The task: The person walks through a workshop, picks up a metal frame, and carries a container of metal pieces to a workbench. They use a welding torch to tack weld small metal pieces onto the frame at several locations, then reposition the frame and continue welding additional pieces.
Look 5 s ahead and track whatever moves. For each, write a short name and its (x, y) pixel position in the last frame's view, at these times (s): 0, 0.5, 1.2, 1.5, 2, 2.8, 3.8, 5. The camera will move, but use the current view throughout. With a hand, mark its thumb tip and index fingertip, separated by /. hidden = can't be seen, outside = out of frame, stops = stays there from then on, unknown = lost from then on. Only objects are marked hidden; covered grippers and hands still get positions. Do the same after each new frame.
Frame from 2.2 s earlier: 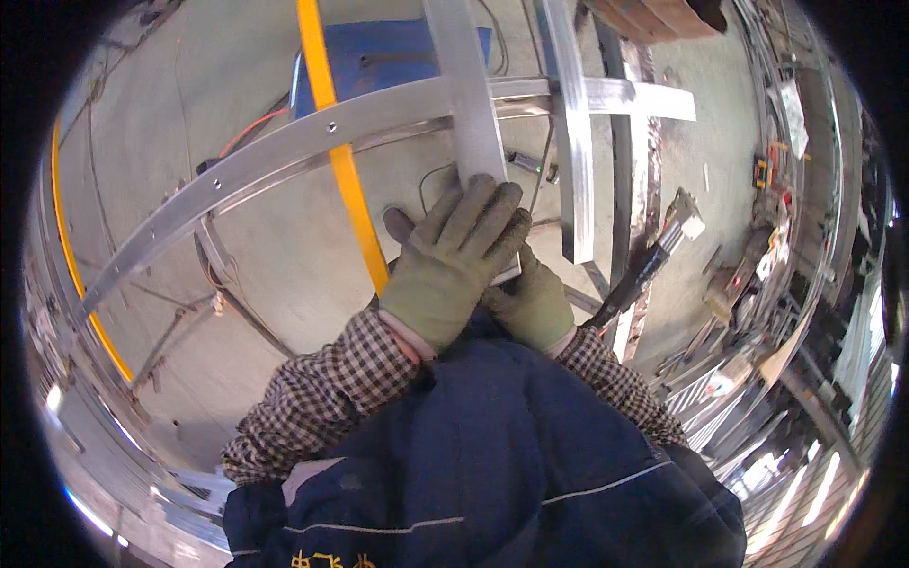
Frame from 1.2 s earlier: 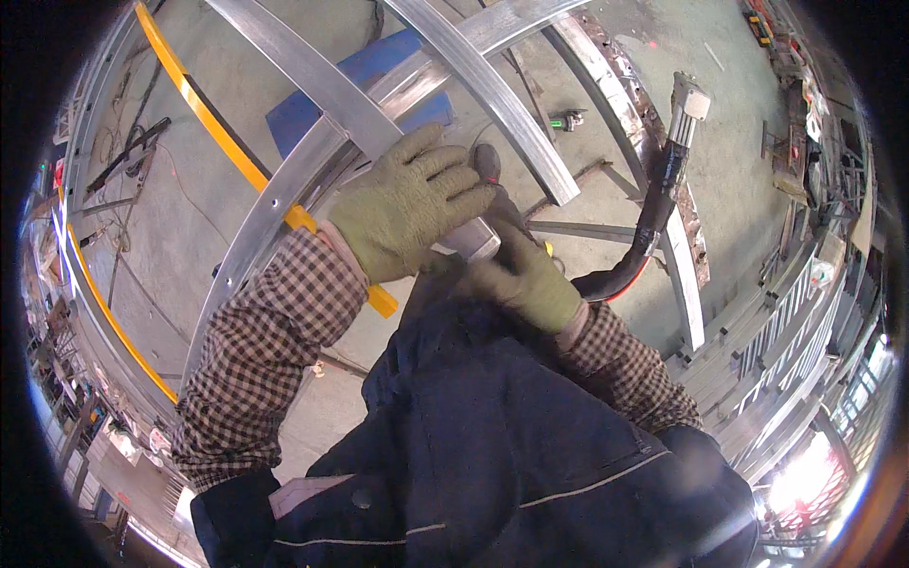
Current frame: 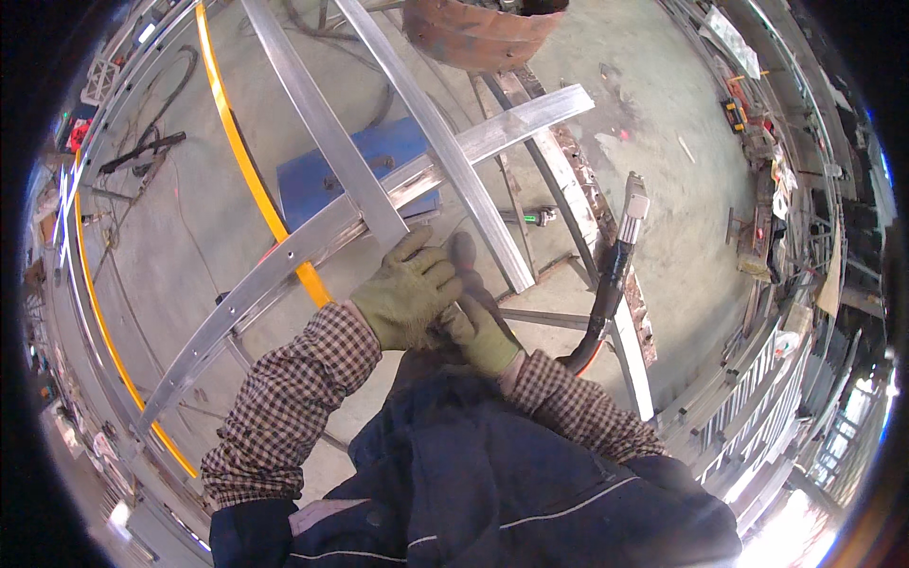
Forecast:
silver handheld welding torch: (633, 206) (633, 206) (633, 206) (633, 206) (633, 206) (633, 206) (633, 206) (631, 185)
small metal end cap: (457, 319) (453, 324) (461, 327) (464, 328) (470, 330) (481, 321) (471, 320) (459, 311)
left hand: (436, 334)/(459, 287) (440, 327)/(462, 269) (454, 324)/(449, 260) (451, 319)/(451, 268) (485, 358)/(462, 348) (488, 300)/(470, 288) (486, 310)/(491, 298) (466, 312)/(480, 314)
right hand: (436, 317)/(439, 289) (469, 319)/(463, 298) (449, 329)/(439, 282) (446, 330)/(439, 298) (478, 295)/(458, 304) (437, 269)/(434, 279) (445, 264)/(435, 277) (606, 194)/(629, 179)

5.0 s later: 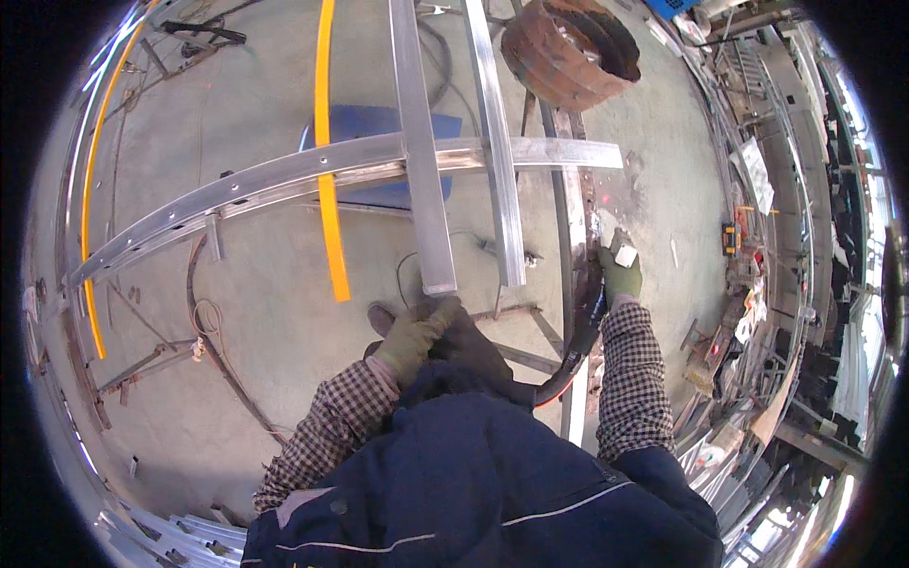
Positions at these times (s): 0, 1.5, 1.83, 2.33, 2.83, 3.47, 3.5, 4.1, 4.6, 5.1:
silver handheld welding torch: (623, 250) (557, 223) (581, 191) (577, 196) (563, 211) (558, 214) (558, 214) (564, 214) (573, 214) (620, 176)
left hand: (449, 292)/(457, 303) (458, 300)/(470, 301) (476, 308)/(462, 286) (459, 289)/(456, 282) (462, 302)/(471, 300) (455, 315)/(463, 303) (454, 317)/(461, 302) (455, 301)/(460, 291) (452, 293)/(459, 288) (455, 305)/(468, 313)
right hand: (600, 249)/(622, 246) (589, 264)/(536, 220) (606, 239)/(558, 190) (606, 244)/(550, 196) (596, 255)/(542, 209) (591, 252)/(542, 211) (591, 252)/(542, 211) (597, 247)/(551, 208) (601, 244)/(559, 207) (644, 212)/(615, 183)

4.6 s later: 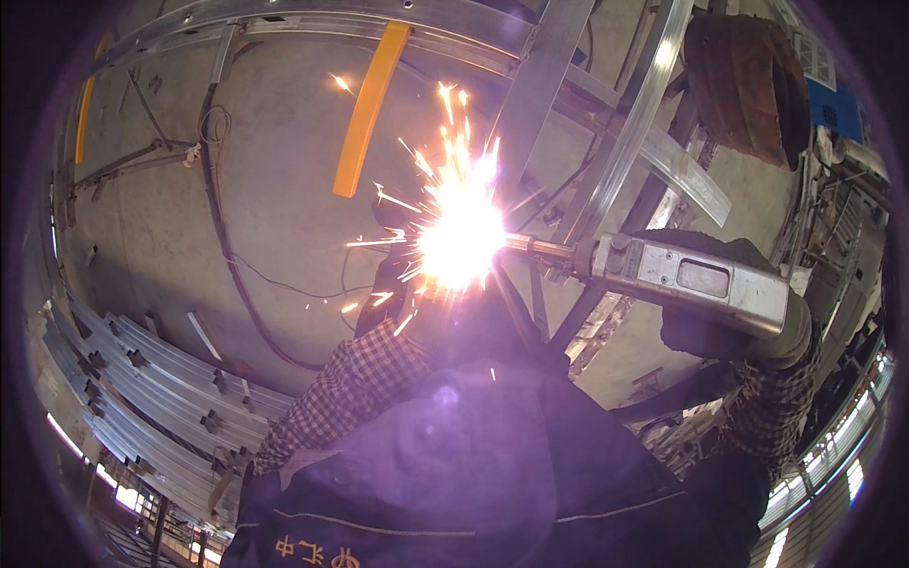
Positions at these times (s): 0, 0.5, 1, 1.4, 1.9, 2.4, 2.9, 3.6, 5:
silver handheld welding torch: (683, 278) (735, 260) (733, 253) (342, 193) hidden hidden hidden outside (140, 44)
left hand: (479, 238)/(489, 233) (474, 253)/(483, 265) (455, 264)/(460, 268) (271, 241)/(290, 238) (166, 214)/(185, 208) (100, 194)/(116, 187) (90, 131)/(105, 124) (166, 21)/(161, 27) (151, 54)/(142, 56)
right hand: (678, 320)/(665, 246) (727, 307)/(718, 251) (693, 327)/(706, 247) (297, 307)/(344, 239) (68, 189)/(81, 171) unknown

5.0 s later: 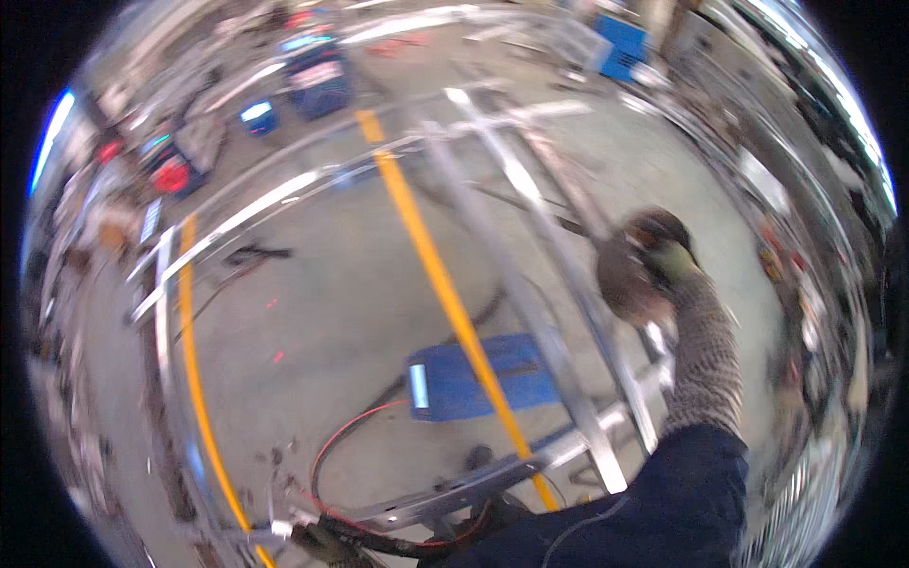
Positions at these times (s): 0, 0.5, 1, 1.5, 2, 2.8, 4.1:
silver handheld welding torch: (284, 514) (269, 495) (265, 478) (262, 482) (275, 511) (292, 505) (260, 549)
yellow-handled pliers: hidden (684, 234) (717, 331) (685, 367) hidden hidden hidden
left hand: (307, 520)/(294, 521) (293, 517)/(293, 514) (292, 501)/(284, 498) (289, 510)/(279, 508) (299, 519)/(295, 515) (317, 519)/(310, 513) outside
right hand: (642, 247)/(638, 249) (699, 251)/(694, 247) (724, 333)/(717, 341) (706, 323)/(709, 320) (637, 253)/(635, 254) (668, 215)/(649, 217) outside

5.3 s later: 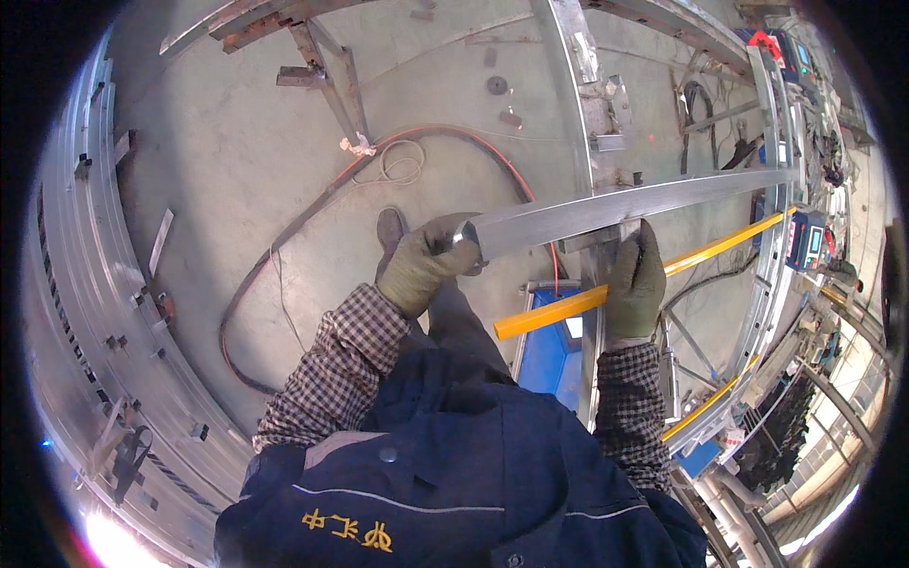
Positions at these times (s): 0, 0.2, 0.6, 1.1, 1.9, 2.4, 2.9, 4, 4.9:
silver handheld welding torch: (673, 400) (673, 400) (673, 400) (673, 400) (673, 400) (673, 400) (673, 400) (653, 375) (658, 379)
small metal end cap: (464, 237) (467, 238) (471, 241) (482, 261) (472, 267) (460, 247) (448, 226) (453, 229) (462, 236)
left hand: (475, 244)/(477, 220) (479, 252)/(479, 225) (488, 249)/(491, 229) (491, 242)/(488, 235) (457, 225)/(476, 238) (458, 222)/(479, 224) (435, 221)/(429, 214) (481, 243)/(460, 177) (434, 205)/(481, 223)
right hand: (633, 246)/(640, 224) (630, 245)/(638, 225) (628, 245)/(635, 227) (626, 244)/(630, 227) (621, 242)/(631, 229) (614, 241)/(628, 228) (673, 323)/(691, 299) (637, 384)/(635, 382) (645, 385)/(643, 380)

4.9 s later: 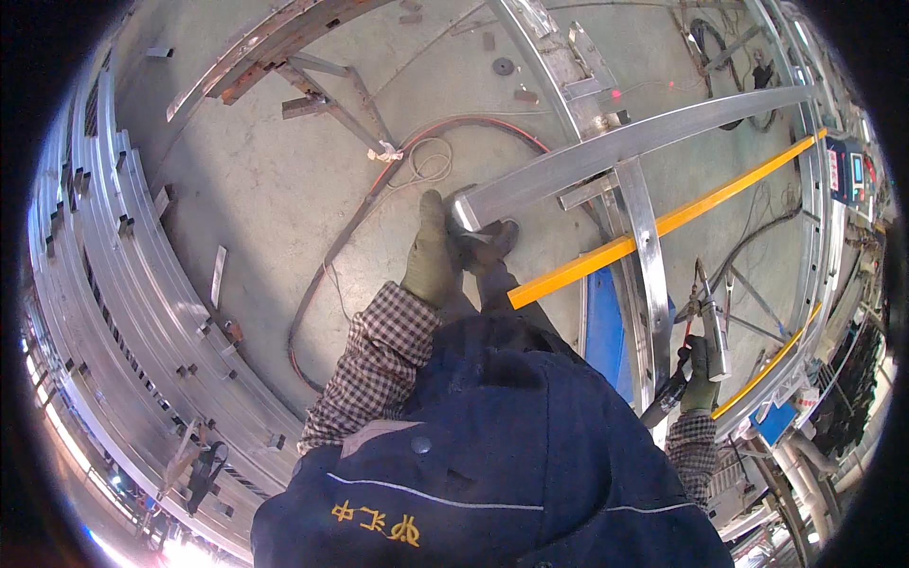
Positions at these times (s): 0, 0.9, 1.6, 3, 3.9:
silver handheld welding torch: (713, 337) (708, 343) (751, 349) (637, 322) (640, 330)
left hand: (429, 190)/(483, 198) (439, 181)/(461, 189) (447, 220)/(467, 227) (470, 262)/(466, 241) (459, 243)/(469, 232)
right hand: (698, 344)/(696, 339) (689, 350)/(680, 347) (729, 362)/(717, 355) (594, 364)/(591, 315) (624, 359)/(605, 330)

